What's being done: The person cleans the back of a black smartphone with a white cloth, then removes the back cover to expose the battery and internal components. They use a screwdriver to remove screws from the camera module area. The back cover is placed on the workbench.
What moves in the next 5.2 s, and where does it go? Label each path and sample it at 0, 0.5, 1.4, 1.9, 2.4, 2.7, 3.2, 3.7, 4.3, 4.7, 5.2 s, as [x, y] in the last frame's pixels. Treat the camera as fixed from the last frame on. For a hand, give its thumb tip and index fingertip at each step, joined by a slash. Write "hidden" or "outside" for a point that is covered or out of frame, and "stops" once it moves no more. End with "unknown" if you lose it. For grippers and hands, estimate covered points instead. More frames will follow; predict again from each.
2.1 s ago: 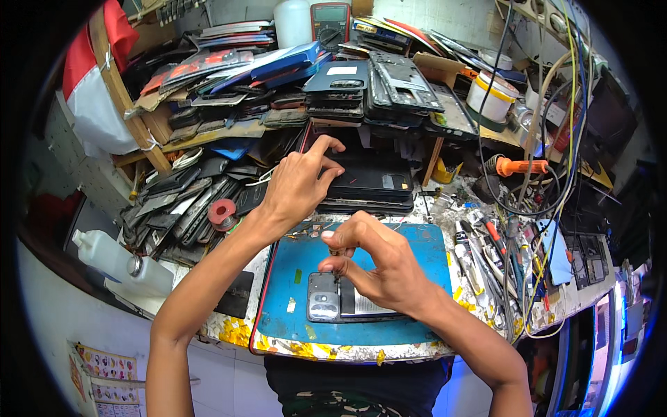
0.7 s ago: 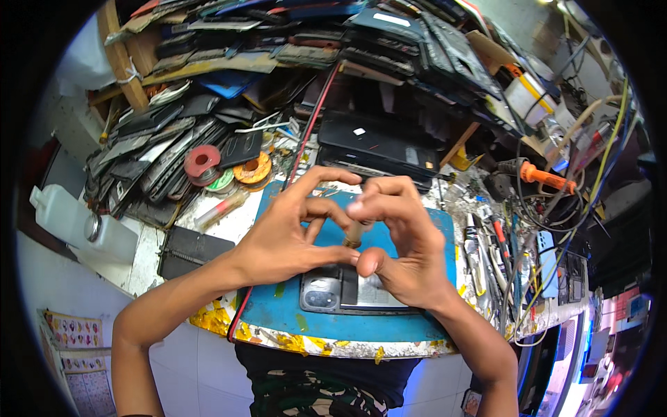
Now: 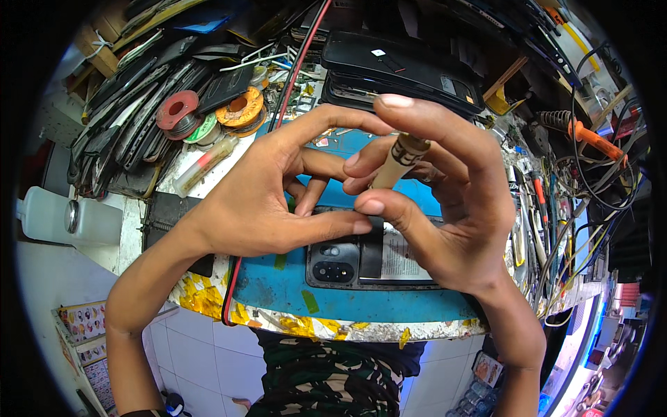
beige precision screwdriver: [395, 167] [424, 160] [424, 141] [421, 129] [401, 142] [395, 146] [388, 153] [345, 151] [330, 166] [346, 150] [336, 148]
left hand: [349, 240]/[359, 126] [349, 235]/[373, 154] [351, 77]/[344, 61] [350, 81]/[353, 67] [325, 247]/[334, 175] [323, 249]/[331, 170] [328, 250]/[333, 165] [328, 203]/[346, 164] [329, 210]/[330, 186] [337, 214]/[328, 107] [347, 236]/[331, 86]
right hand: [358, 202]/[387, 94] [386, 186]/[442, 59] [400, 162]/[427, 85] [404, 162]/[429, 67] [375, 168]/[443, 65] [366, 177]/[436, 65] [358, 187]/[420, 81] [326, 168]/[332, 105] [351, 161]/[322, 128] [349, 161]/[367, 101] [344, 135]/[364, 54]

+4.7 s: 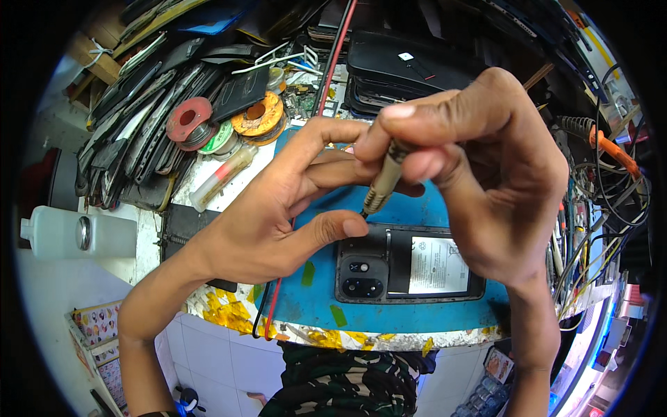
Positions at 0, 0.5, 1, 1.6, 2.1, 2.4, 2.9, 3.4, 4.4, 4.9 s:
beige precision screwdriver: [386, 177] [381, 182] [384, 164] [387, 168] [392, 161] [411, 150] [425, 134] [433, 127] [398, 179] [370, 227]
left hand: [370, 236]/[356, 118] [380, 257]/[360, 96] [379, 222]/[362, 97] [349, 243]/[350, 120] [342, 238]/[352, 113] [344, 233]/[354, 104] [347, 153]/[336, 62] [384, 51]/[388, 1] [326, 278]/[344, 214] [319, 272]/[334, 211]
right hand: [389, 189]/[409, 123] [396, 177]/[409, 72] [374, 180]/[394, 87] [375, 184]/[401, 89] [367, 175]/[391, 77] [374, 165]/[404, 62] [408, 155]/[418, 77] [417, 143]/[429, 65] [370, 211]/[434, 78] [371, 240]/[382, 167]

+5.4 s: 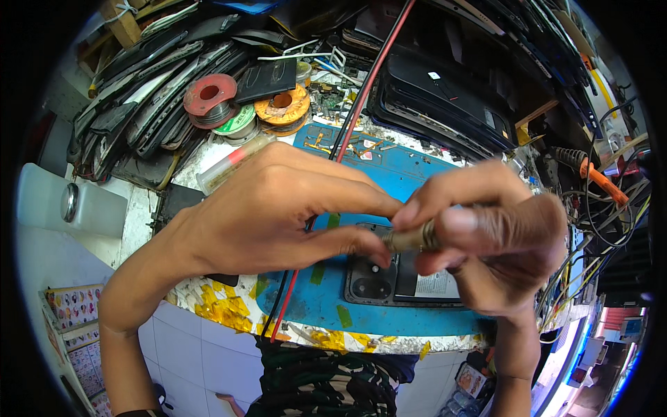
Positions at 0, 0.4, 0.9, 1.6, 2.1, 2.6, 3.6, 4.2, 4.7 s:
beige precision screwdriver: [409, 241] [405, 238] [401, 235] [428, 221] [422, 202] [446, 166] [423, 179] [395, 191] [373, 201]
left hand: [358, 243]/[372, 220] [358, 268]/[374, 248] [361, 259]/[381, 226] [348, 272]/[371, 169] [343, 266]/[372, 192] [360, 242]/[350, 219] [341, 225]/[339, 211] [340, 219]/[332, 201] [401, 93]/[394, 80]
right hand: [399, 268]/[427, 197] [415, 250]/[396, 245] [397, 261]/[403, 192] [387, 280]/[425, 122] [394, 247]/[434, 115] [399, 199]/[454, 64] [366, 204]/[470, 100] [366, 206]/[366, 175] [393, 178]/[368, 150]

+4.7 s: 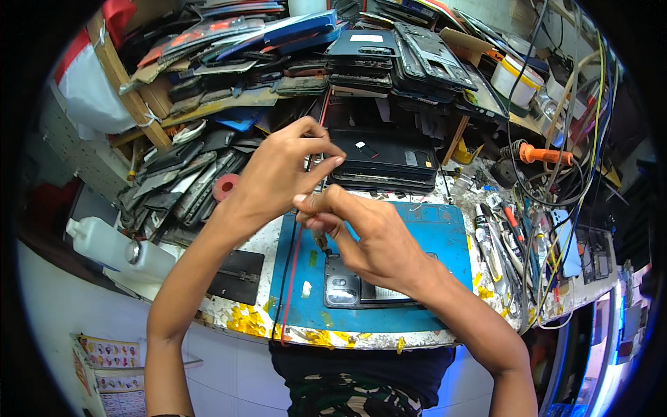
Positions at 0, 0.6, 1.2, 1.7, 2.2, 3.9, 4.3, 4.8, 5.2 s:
beige precision screwdriver: [318, 234] [325, 231] [327, 223] [328, 224] [324, 216] hidden [315, 250] stops
left hand: [335, 166]/[331, 158] [351, 150]/[354, 138] [307, 222]/[318, 205] [332, 257]/[337, 229] [330, 279]/[325, 246] [323, 262]/[326, 253] [321, 210]/[328, 192] [348, 152]/[351, 138] [309, 167]/[342, 166]
right hand: [331, 219]/[305, 207] [312, 226]/[308, 206] [325, 218]/[310, 199] [323, 222]/[314, 194] [322, 244]/[313, 182] [318, 297]/[289, 262] [313, 274]/[306, 248] [308, 277]/[287, 248] [316, 264]/[290, 234]

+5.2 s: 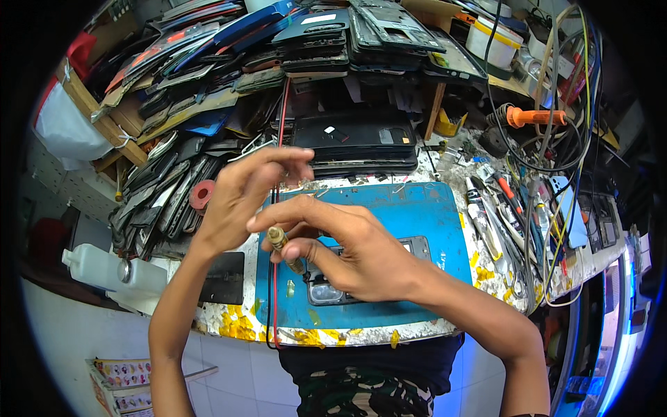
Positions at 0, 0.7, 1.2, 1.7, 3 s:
beige precision screwdriver: [287, 250] [284, 253] [279, 261] [303, 227] [357, 183]
left hand: [266, 163]/[308, 155] [302, 293]/[322, 210] [309, 301]/[320, 215] [305, 292]/[317, 247] [312, 137]/[320, 125]
right hand: [289, 263]/[257, 235] [285, 284]/[265, 240] [287, 271]/[266, 224] [303, 260]/[287, 173] [355, 200]/[336, 138]

